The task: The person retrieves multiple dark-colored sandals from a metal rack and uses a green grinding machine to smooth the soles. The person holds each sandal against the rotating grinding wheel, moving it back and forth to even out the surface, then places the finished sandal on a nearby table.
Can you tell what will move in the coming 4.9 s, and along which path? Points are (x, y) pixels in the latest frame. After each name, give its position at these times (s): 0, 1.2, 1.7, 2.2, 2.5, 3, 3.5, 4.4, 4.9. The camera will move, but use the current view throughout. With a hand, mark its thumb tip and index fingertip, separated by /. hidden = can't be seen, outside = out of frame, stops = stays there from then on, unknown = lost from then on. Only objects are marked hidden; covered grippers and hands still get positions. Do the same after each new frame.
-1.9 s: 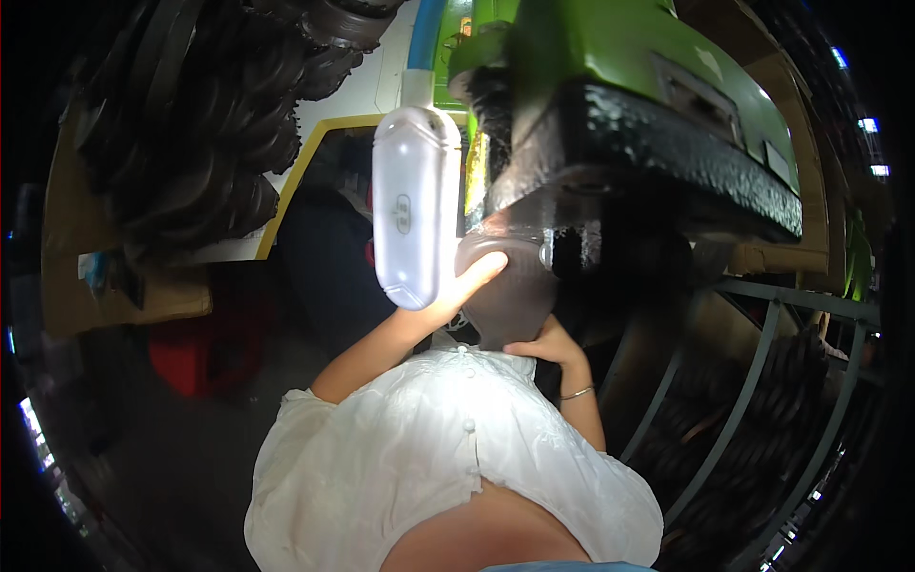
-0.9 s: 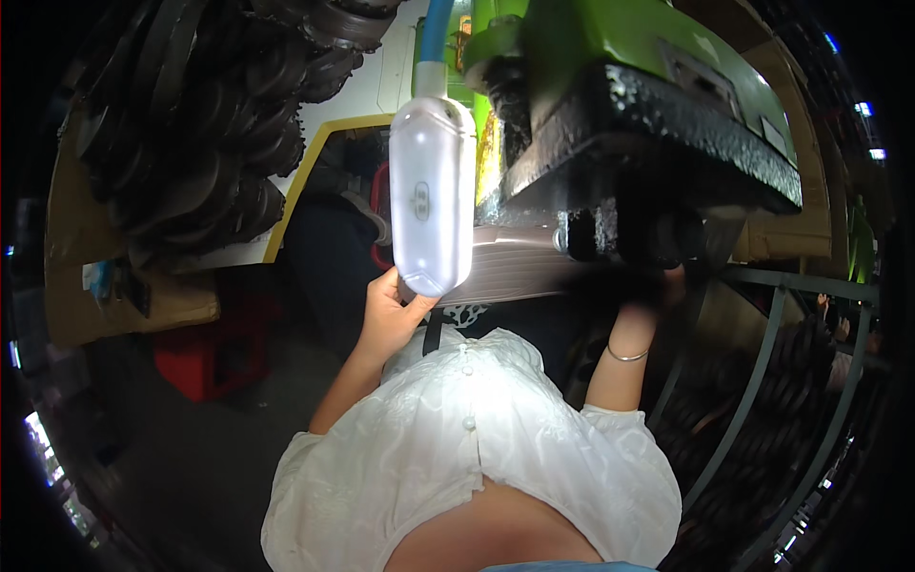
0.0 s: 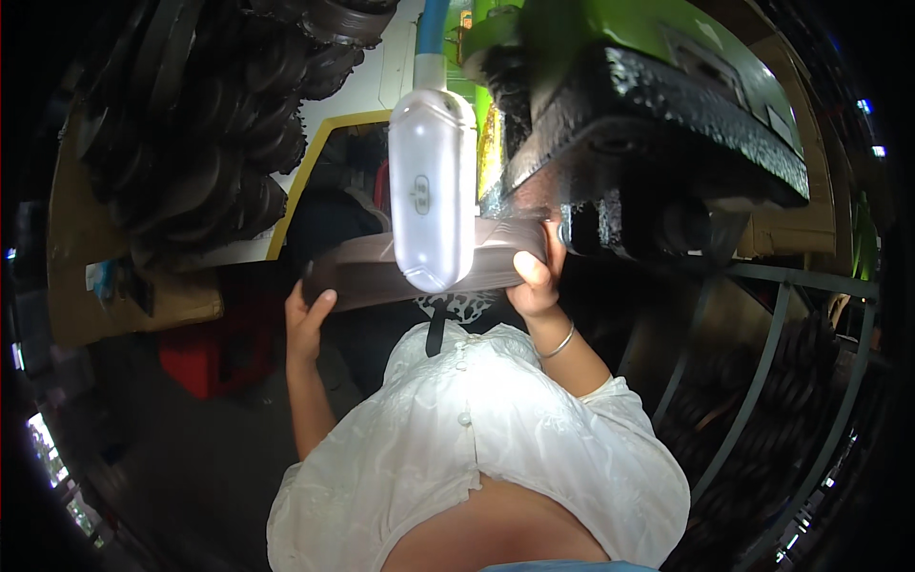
dark brown sandal: (429, 266) (487, 250) (601, 253) (577, 252) (583, 253) (582, 253) (590, 256) (669, 29) (596, 39)
dark brown sandal: hidden hidden hidden hidden hidden hidden hidden (729, 75) (695, 63)
left hand: (330, 290)/(328, 266) (471, 278)/(462, 252) (515, 277)/(508, 247) (513, 241)/(493, 233) (505, 245)/(491, 231) (508, 240)/(500, 209) (482, 260)/(482, 244) (478, 279)/(489, 283) (428, 253)/(433, 261)
right hand: (515, 258)/(518, 206) (489, 260)/(508, 222) (721, 257)/(696, 219) (706, 222)/(684, 199) (711, 229)/(691, 202) (713, 219)/(690, 193) (703, 240)/(681, 208) (652, 85)/(692, 80) (676, 65)/(713, 93)

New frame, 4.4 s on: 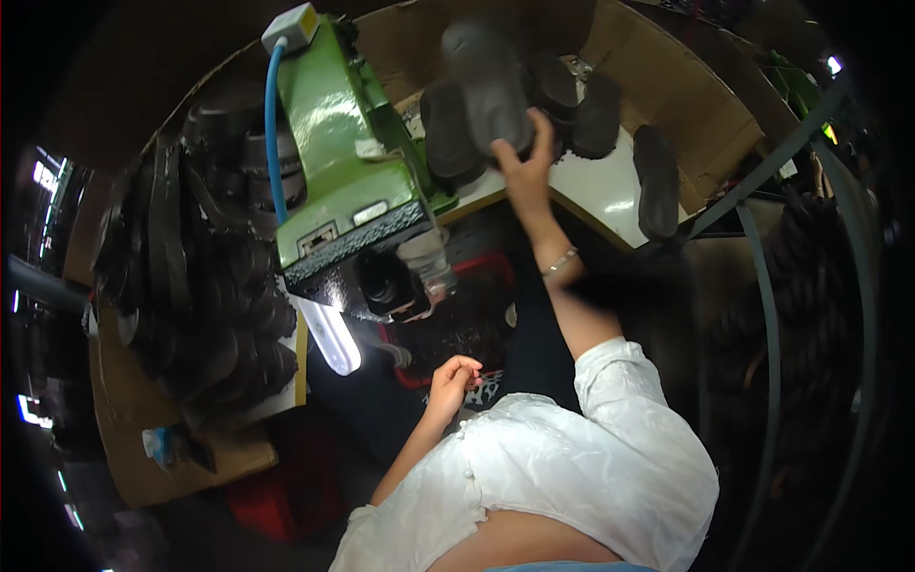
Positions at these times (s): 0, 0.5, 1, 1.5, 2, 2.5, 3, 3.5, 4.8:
dark brown sandal: (488, 86) (455, 129) (455, 129) hidden hidden hidden hidden hidden hidden
dark brown sandal: (552, 82) (552, 82) (625, 140) (480, 338) (480, 346) (532, 307) (480, 320) (523, 302) (414, 364)
left hand: (469, 365)/(479, 365) (421, 362)/(430, 367) (427, 362)/(432, 362) (487, 339)/(468, 323) (458, 338)/(452, 325) (464, 345)/(458, 328) (415, 371)/(407, 349) (470, 351)/(456, 338) (377, 422)/(367, 406)
right hand: (501, 142)/(531, 110) (537, 97)/(583, 95) (629, 158)/(687, 132) (487, 391)/(473, 338) (501, 407)/(496, 389) (641, 237)/(630, 209) (599, 249)/(590, 225) (627, 195)/(621, 171) (455, 330)/(448, 290)

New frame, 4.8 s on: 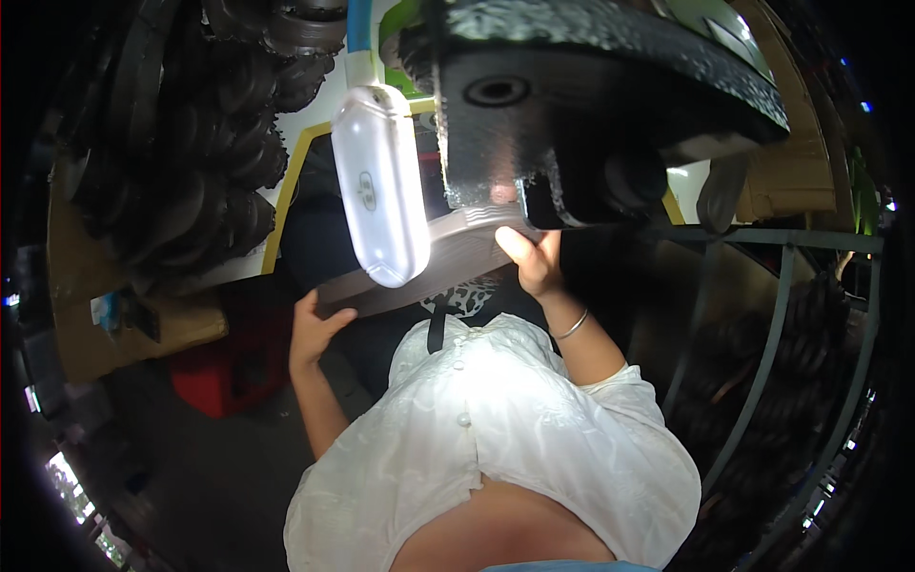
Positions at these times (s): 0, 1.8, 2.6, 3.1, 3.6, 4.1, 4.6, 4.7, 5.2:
dark brown sandal: (433, 260) (546, 245) (442, 287) (476, 298) (496, 269) (408, 320) (541, 250) (539, 240) (698, 232)
left hand: (355, 311)/(345, 289) (426, 272)/(426, 256) (319, 297)/(319, 278) (437, 290)/(433, 270) (511, 241)/(503, 216) (359, 230)/(392, 199) (428, 267)/(420, 238) (430, 253)/(420, 222) (465, 289)/(462, 245)
right hand: (501, 234)/(504, 183) (657, 226)/(651, 184) (540, 232)/(529, 184) (502, 242)/(501, 172) (528, 233)/(531, 183) (458, 263)/(465, 223) (635, 220)/(646, 196) (647, 204)/(654, 180) (557, 200)/(582, 185)

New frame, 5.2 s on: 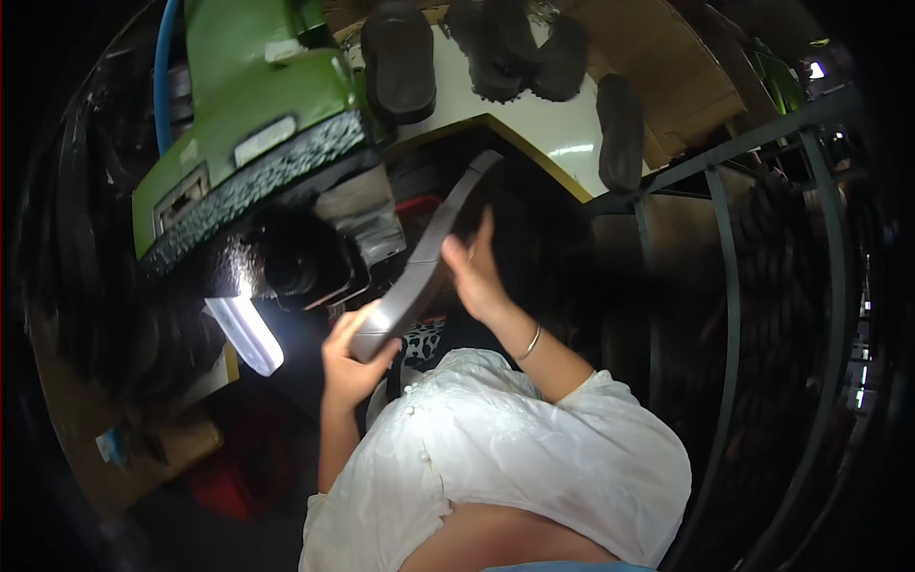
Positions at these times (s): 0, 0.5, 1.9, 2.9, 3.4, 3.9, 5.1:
dark brown sandal: (426, 257) (633, 118) (578, 148) stops
dark brown sandal: (560, 59) (560, 59) (441, 295) (466, 270) (408, 296) (327, 343) (464, 279)
left hand: (396, 343)/(378, 306) (386, 324)/(383, 297) (456, 302)/(434, 266) (382, 320)/(376, 304) (325, 354)/(323, 328) (286, 406)/(276, 378) (380, 306)/(380, 289)
right hand: (448, 233)/(475, 206) (667, 193)/(674, 186) (429, 366)/(415, 342) (583, 221)/(565, 184) (532, 248)/(512, 205) (435, 282)/(405, 238) (578, 224)/(566, 192)

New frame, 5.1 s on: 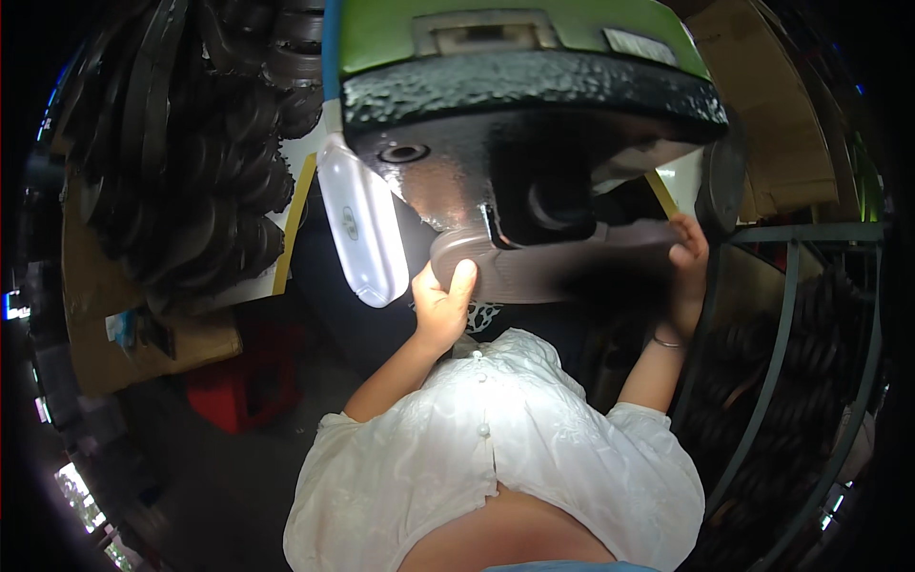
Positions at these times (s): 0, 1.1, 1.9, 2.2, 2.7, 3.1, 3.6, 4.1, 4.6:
dark brown sandal: (558, 265) (414, 279) (496, 280) (630, 224) (743, 174) (740, 176) (736, 181) (725, 190) (725, 190)
dark brown sandal: hidden hidden hidden (657, 41) (657, 41) (635, 83) (590, 162) (524, 268) (497, 279)
left hand: (471, 264)/(472, 247) (316, 304)/(319, 288) (496, 324)/(491, 299) (486, 285)/(488, 267) (457, 288)/(458, 277) (459, 280)/(458, 275) (437, 258)/(434, 250) (534, 285)/(518, 247) (497, 261)/(486, 241)
right hand: (673, 250)/(670, 215) (552, 249)/(535, 197) (458, 275)/(465, 168) (712, 214)/(706, 212) (738, 226)/(749, 231) (633, 82)/(659, 62) (489, 92)/(505, 54) (536, 278)/(535, 232) (482, 341)/(480, 316)

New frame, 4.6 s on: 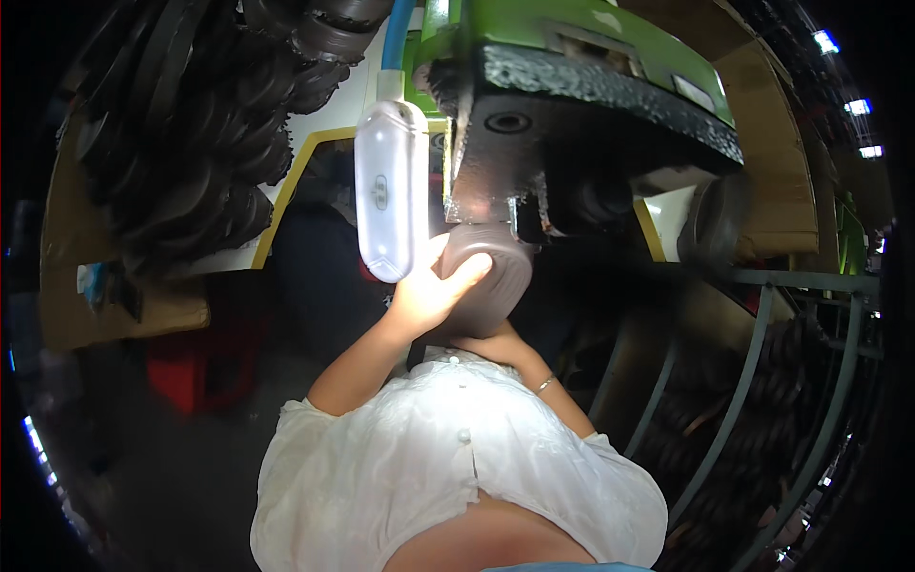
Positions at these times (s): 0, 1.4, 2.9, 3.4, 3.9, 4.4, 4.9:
dark brown sandal: (485, 280) (426, 273) (543, 263) (522, 258) (414, 265) (450, 269) (430, 264)
left hand: (486, 264)/(476, 244) (305, 305)/(312, 279) (447, 276)/(454, 261) (412, 282)/(419, 275) (290, 282)/(290, 270) (399, 311)/(393, 290) (407, 268)/(379, 238)
right hand: (454, 344)/(455, 319) (537, 263)/(524, 224) (668, 243)/(659, 219) (653, 220)/(635, 173) (528, 259)/(522, 213) (476, 265)/(496, 206) (511, 266)/(505, 235)

